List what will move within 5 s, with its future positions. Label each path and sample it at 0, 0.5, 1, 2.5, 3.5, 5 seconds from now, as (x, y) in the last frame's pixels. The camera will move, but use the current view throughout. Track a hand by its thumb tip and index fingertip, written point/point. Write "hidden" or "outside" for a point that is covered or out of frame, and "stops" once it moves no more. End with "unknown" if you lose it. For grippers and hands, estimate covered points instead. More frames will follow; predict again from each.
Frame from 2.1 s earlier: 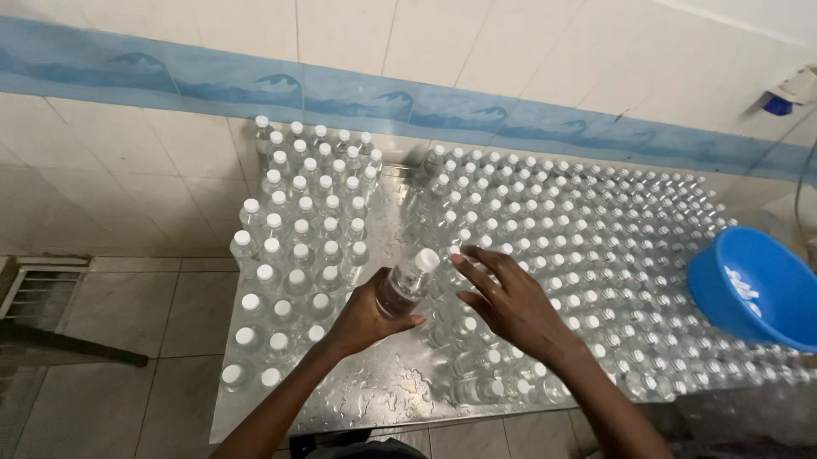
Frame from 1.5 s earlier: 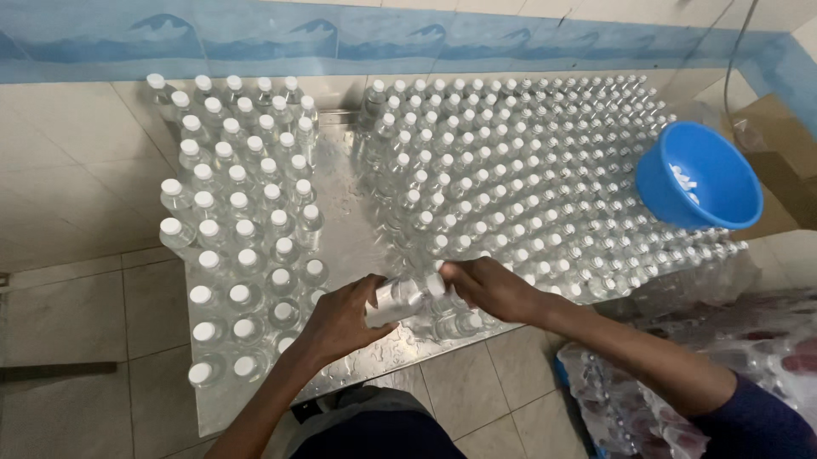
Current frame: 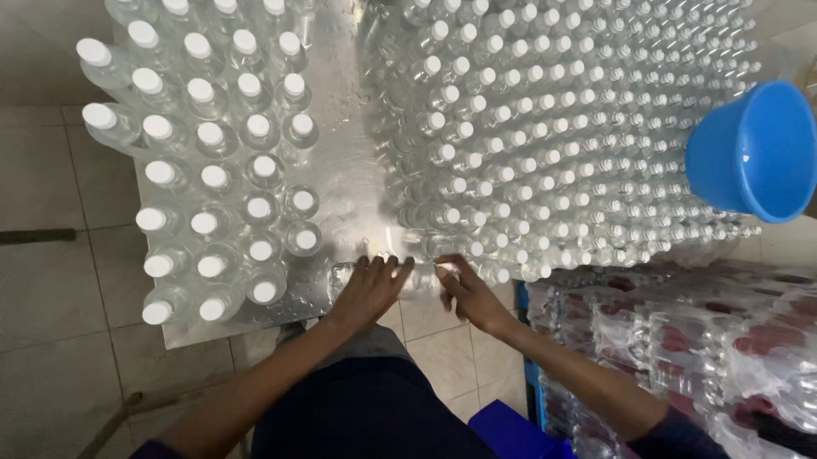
clear water bottle with white cap: (389, 278) (414, 260) (439, 281) hidden hidden hidden
clear water bottle with white cap: (268, 283) (268, 283) (269, 294) (292, 174) (292, 193) (406, 308)
left hand: (395, 283)/(409, 263) (318, 330)/(311, 313) (277, 324)/(253, 296) (320, 170)/(310, 161) (316, 183)/(318, 173) (384, 364)/(401, 268)
right hand: (438, 269)/(436, 273) (432, 253)/(445, 236) (266, 301)/(269, 263) (417, 248)/(415, 226) (392, 273)/(387, 254) (456, 289)/(471, 293)

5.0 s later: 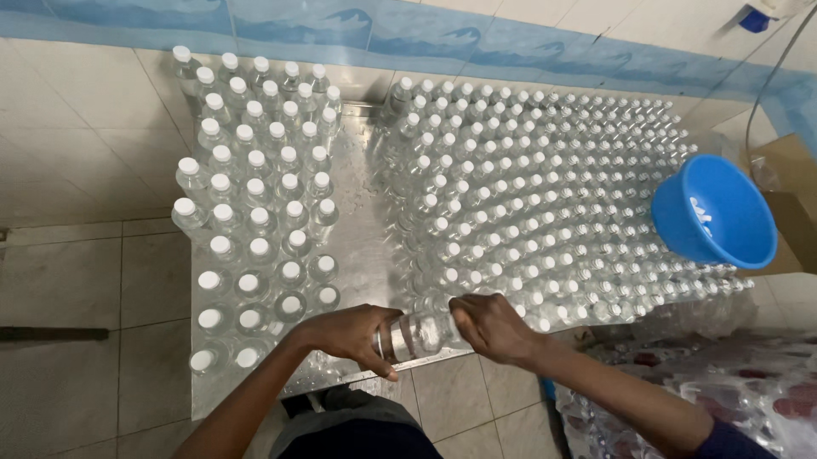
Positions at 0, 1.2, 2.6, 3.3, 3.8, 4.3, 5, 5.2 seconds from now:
clear water bottle with white cap: (411, 337) (434, 370) hidden hidden hidden hidden hidden hidden
clear water bottle with white cap: (255, 354) (255, 354) (264, 364) (304, 269) (324, 256) (330, 237) (308, 271) (313, 270)
left hand: (394, 382)/(407, 312) (430, 365)/(455, 349) (282, 374)/(251, 362) (323, 266)/(324, 260) (340, 250)/(341, 248) (366, 270)/(338, 238) (328, 257)/(330, 256) (334, 263)/(333, 253)
right hand: (452, 318)/(466, 326) (479, 358)/(486, 394) (264, 384)/(276, 337) (427, 297)/(423, 281) (418, 307)/(411, 296) (407, 307)/(400, 295) (388, 340)/(382, 330) (392, 337)/(387, 323)

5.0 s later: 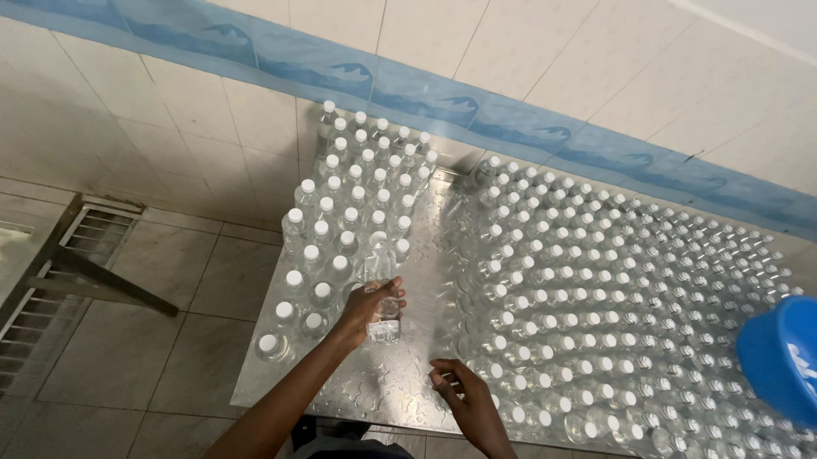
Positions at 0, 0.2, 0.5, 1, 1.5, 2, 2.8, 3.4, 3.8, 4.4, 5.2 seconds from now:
clear water bottle with white cap: (382, 288) (386, 288) (415, 301) (436, 365) (444, 384) (423, 408) (457, 301) (468, 185) (472, 184) hidden hidden
clear water bottle with white cap: (379, 327) (379, 327) (379, 327) (379, 327) (379, 327) (379, 327) (379, 327) (379, 327) (379, 327) (376, 329) (407, 328)
left hand: (401, 282)/(400, 284) (404, 288)/(403, 283) (415, 343)/(417, 318) (420, 400)/(428, 359) (421, 417)/(435, 382) (401, 427)/(423, 436) (449, 291)/(466, 275) (395, 362)/(375, 323) (376, 376)/(365, 344) (358, 390)/(355, 365) (423, 335)/(415, 323)
right hand: (434, 374)/(429, 365) (439, 372)/(436, 359) (469, 326)/(472, 298) (480, 332)/(503, 382) (486, 379)/(486, 388) (481, 422)/(497, 417) (512, 289)/(498, 306) (474, 171)/(479, 168) (475, 184)/(473, 167) (361, 354)/(390, 321) (446, 336)/(454, 325)

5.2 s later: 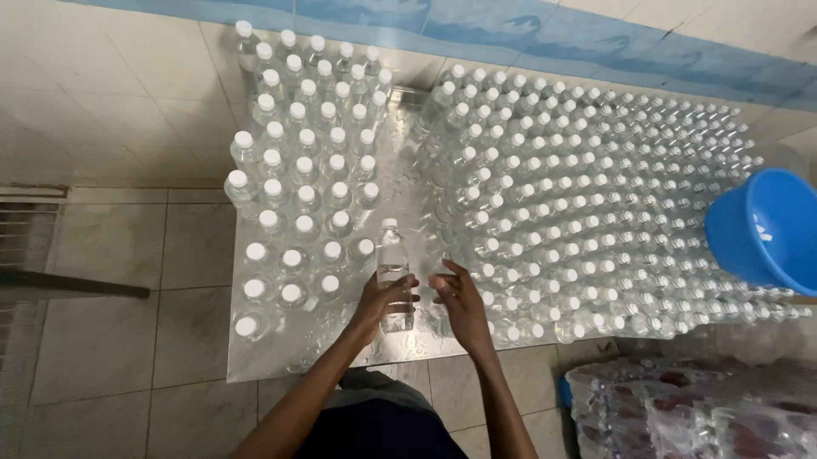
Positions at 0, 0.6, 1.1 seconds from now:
clear water bottle with white cap: (394, 275) (408, 257) (421, 264)
left hand: (413, 279)/(402, 266) (424, 261)/(414, 250) (433, 310)/(423, 259)
right hand: (437, 279)/(442, 263) (478, 303)/(471, 292) (487, 259)/(484, 231)

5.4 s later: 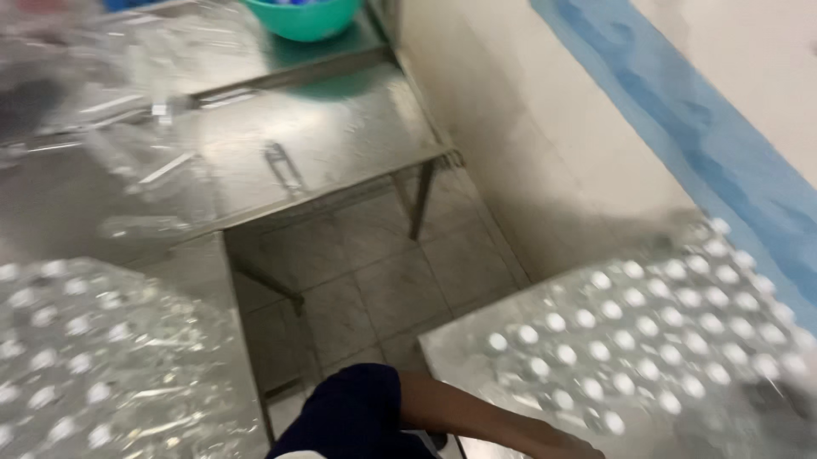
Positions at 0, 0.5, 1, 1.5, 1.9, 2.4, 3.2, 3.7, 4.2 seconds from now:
clear water bottle with white cap: hidden (643, 381) (643, 381) (643, 381) (643, 381) (630, 398) (642, 432) (675, 442) outside
left hand: outside outside outside/(556, 449) outside/(556, 457) (473, 414)/(479, 401) (524, 438)/(542, 398) outside/(602, 426) outside/(627, 447) outside
right hand: (575, 414)/(596, 445) outside outside outside outside (563, 397)/(612, 397) outside outside outside

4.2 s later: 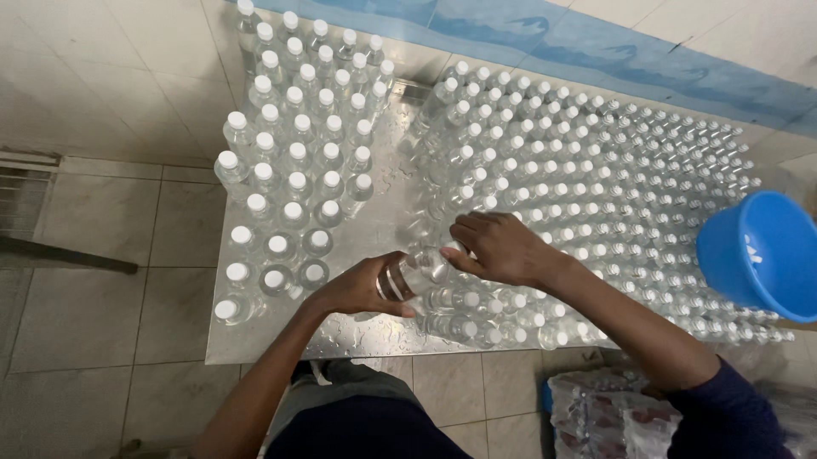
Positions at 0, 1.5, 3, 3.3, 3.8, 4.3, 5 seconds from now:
clear water bottle with white cap: (414, 274) (423, 153) hidden hidden hidden hidden hidden
clear water bottle with white cap: (386, 77) (386, 77) (429, 124) (388, 233) (373, 221) (393, 221) (415, 286)
left hand: (413, 315)/(419, 264) (403, 182)/(430, 150) (394, 246)/(358, 200) (407, 222)/(403, 223) (386, 196)/(387, 209) (415, 246)/(409, 222) (406, 327)/(427, 298)
right hand: (442, 255)/(470, 251) (474, 157)/(469, 163) (424, 155)/(429, 84) (415, 179)/(426, 144) (453, 229)/(454, 204) (442, 218)/(438, 188) (448, 294)/(451, 257)

